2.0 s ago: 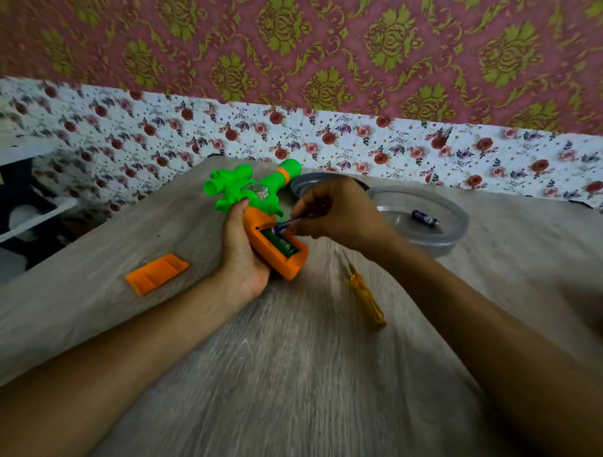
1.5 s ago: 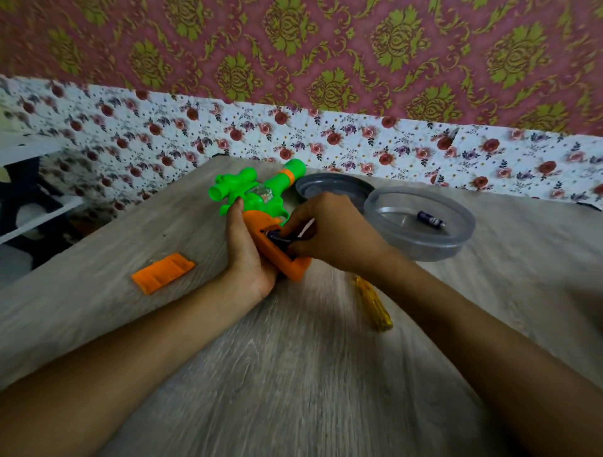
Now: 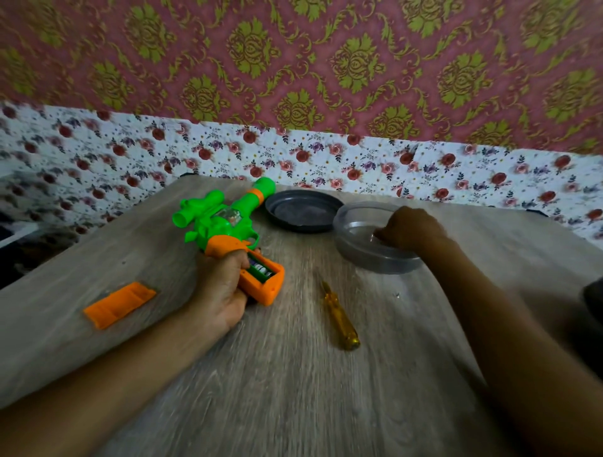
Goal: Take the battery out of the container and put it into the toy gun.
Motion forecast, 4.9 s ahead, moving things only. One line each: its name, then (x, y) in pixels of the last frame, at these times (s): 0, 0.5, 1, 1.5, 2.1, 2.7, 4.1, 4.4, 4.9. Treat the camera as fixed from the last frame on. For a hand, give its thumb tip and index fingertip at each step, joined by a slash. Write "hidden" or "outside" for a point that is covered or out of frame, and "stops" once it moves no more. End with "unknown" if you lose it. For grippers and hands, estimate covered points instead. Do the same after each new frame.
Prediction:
green and orange toy gun: (231, 233) (229, 232) (233, 231) (231, 229) (229, 225) (230, 220) (221, 235) stops
dark blue AA battery: hidden (355, 209) (241, 263) (244, 270) (250, 269) hidden hidden hidden hidden
orange battery cover: (120, 304) (120, 304) (120, 304) (120, 304) (120, 304) (120, 304) (215, 281) (221, 281) (235, 273)
left hand: (248, 262)/(243, 239) (238, 237)/(248, 240) (220, 219)/(262, 226) (214, 220)/(257, 225) (248, 261)/(247, 235) (223, 218)/(222, 235) (217, 266)/(207, 262) (215, 271)/(209, 255) (231, 263)/(213, 269)
right hand: (375, 229)/(389, 233) (353, 218)/(357, 203) (252, 268)/(249, 258) (261, 276)/(253, 263) (262, 276)/(266, 265) (246, 277)/(250, 265) (238, 292)/(247, 270) (240, 302)/(245, 269) (231, 291)/(249, 270)

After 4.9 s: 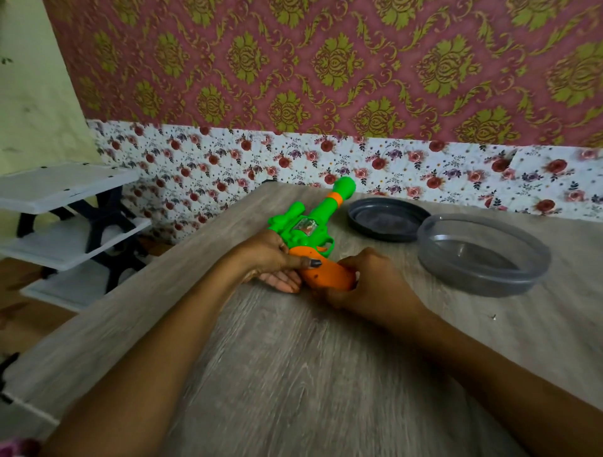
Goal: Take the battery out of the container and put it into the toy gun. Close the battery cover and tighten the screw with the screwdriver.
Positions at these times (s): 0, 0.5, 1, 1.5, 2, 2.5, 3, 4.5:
green and orange toy gun: (307, 239) (313, 230) (318, 230) (313, 232) (311, 231) (317, 232) stops
orange battery cover: (327, 274) (335, 272) (348, 276) (337, 274) (336, 273) (348, 277) (348, 278) (343, 280)
left hand: (315, 265)/(299, 269) (323, 251)/(330, 253) (326, 257)/(334, 249) (315, 256)/(320, 254) (313, 255)/(315, 250) (332, 261)/(332, 249) (329, 257)/(337, 246) (329, 258)/(342, 251)
right hand: (316, 291)/(330, 273) (328, 275)/(338, 272) (351, 269)/(357, 267) (497, 317)/(487, 311) (499, 315)/(492, 306) (507, 314)/(507, 311) (520, 319)/(520, 323) (343, 262)/(336, 259)

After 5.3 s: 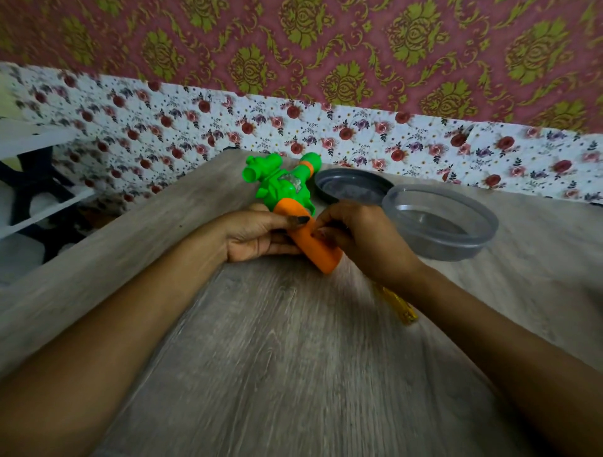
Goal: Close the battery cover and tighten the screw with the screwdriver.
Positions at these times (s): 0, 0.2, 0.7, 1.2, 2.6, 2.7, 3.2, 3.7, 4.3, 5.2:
green and orange toy gun: (293, 197) (292, 196) (297, 194) (298, 192) (287, 193) (284, 189) (288, 184) (293, 182) stops
orange battery cover: (318, 248) (317, 247) (324, 245) (324, 245) (316, 239) (311, 236) (309, 234) (310, 235) (306, 237) (303, 238)
small metal screw: hidden hidden (322, 233) hidden (310, 227) stops
yellow-handled screwdriver: (395, 302) (395, 302) (395, 302) (395, 302) (389, 207) (383, 203) (370, 219) (375, 226) (366, 230) (363, 234)
left hand: (305, 222)/(314, 220) (305, 220)/(313, 220) (314, 217)/(316, 214) (317, 215)/(318, 213) (306, 212)/(310, 205) (303, 208)/(306, 202) (305, 199)/(303, 196) (308, 197)/(299, 192) (307, 194)/(296, 188) (309, 192)/(291, 187)
right hand: (319, 229)/(310, 223) (318, 230)/(308, 222) (320, 235)/(325, 232) (326, 228)/(325, 225) (386, 210)/(387, 203) (379, 208)/(376, 200) (364, 224)/(351, 218) (356, 237)/(350, 218) (347, 231)/(353, 217) (345, 225)/(350, 229)

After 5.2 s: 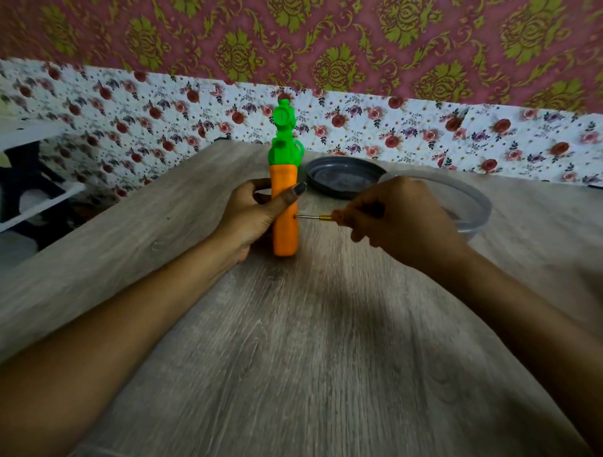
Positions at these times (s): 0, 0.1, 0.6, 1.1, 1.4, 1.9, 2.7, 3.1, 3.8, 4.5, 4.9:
yellow-handled screwdriver: (344, 219) (351, 222) (342, 221) (342, 224) (341, 223) (340, 226) (352, 228) (347, 229) (336, 233) (341, 229) (345, 237)
right hand: (331, 212)/(338, 216) (325, 232)/(333, 212) (331, 225)/(340, 217) (331, 213)/(331, 211) (333, 212)/(338, 220) (326, 226)/(330, 215) (326, 241)/(333, 218) (324, 239)/(334, 217) (324, 219)/(334, 239) (326, 235)/(335, 224) (319, 246)/(331, 232)

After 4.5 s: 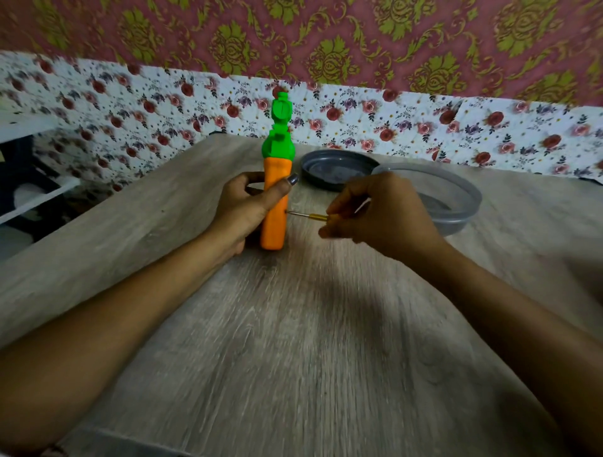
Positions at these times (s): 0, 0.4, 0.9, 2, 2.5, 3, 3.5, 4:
green and orange toy gun: (278, 162) (276, 161) (277, 162) (277, 161) (277, 161) (256, 156) (259, 158) (271, 161)
orange battery cover: (283, 221) (281, 221) (282, 222) (280, 221) (279, 222) (263, 211) (261, 217) (270, 222)
small metal screw: (286, 211) (283, 212) (284, 212) (284, 211) (284, 211) (262, 201) (261, 206) (272, 212)
yellow-handled screwdriver: (332, 219) (336, 226) (334, 223) (330, 216) (323, 218) (327, 199) (315, 217) (322, 222)
left hand: (288, 174)/(273, 171) (287, 174)/(273, 173) (288, 174)/(272, 173) (286, 176)/(272, 175) (287, 174)/(271, 174) (265, 169)/(261, 176) (274, 167)/(264, 174) (277, 170)/(267, 173)
right hand: (318, 225)/(326, 214) (311, 236)/(323, 222) (315, 240)/(324, 221) (318, 218)/(326, 213) (315, 214)/(327, 220) (322, 198)/(324, 198) (303, 220)/(297, 210) (313, 204)/(312, 206)

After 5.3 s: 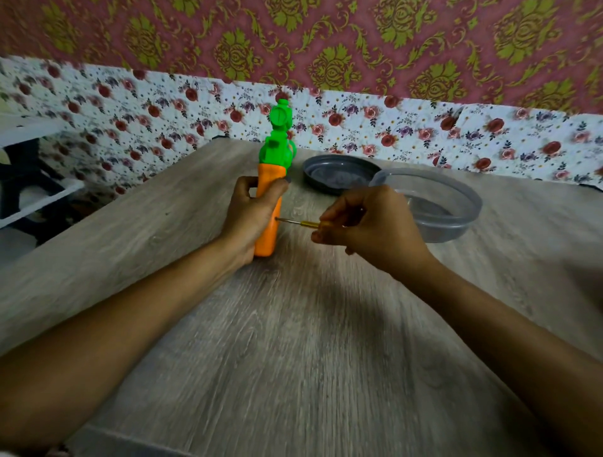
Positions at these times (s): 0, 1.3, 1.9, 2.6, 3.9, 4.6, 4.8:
green and orange toy gun: (274, 168) (276, 168) (275, 168) (274, 167) (213, 176) (181, 193) (193, 189)
orange battery cover: (272, 229) (273, 230) (272, 230) (271, 229) (231, 216) (207, 224) (211, 225)
small metal screw: (276, 219) (278, 219) (277, 219) (276, 218) (223, 210) (199, 222) (200, 223)
yellow-handled screwdriver: (325, 226) (319, 226) (318, 226) (317, 233) (374, 254) stops
left hand: (283, 175)/(269, 177) (287, 177)/(271, 178) (284, 175)/(269, 177) (284, 175)/(270, 179) (220, 181)/(211, 183) (186, 198)/(160, 218) (210, 174)/(179, 185)
right hand: (310, 232)/(321, 224) (311, 221)/(318, 224) (310, 223)/(316, 226) (310, 221)/(316, 240) (227, 244)/(235, 203) (217, 248)/(217, 211) (230, 240)/(229, 202)

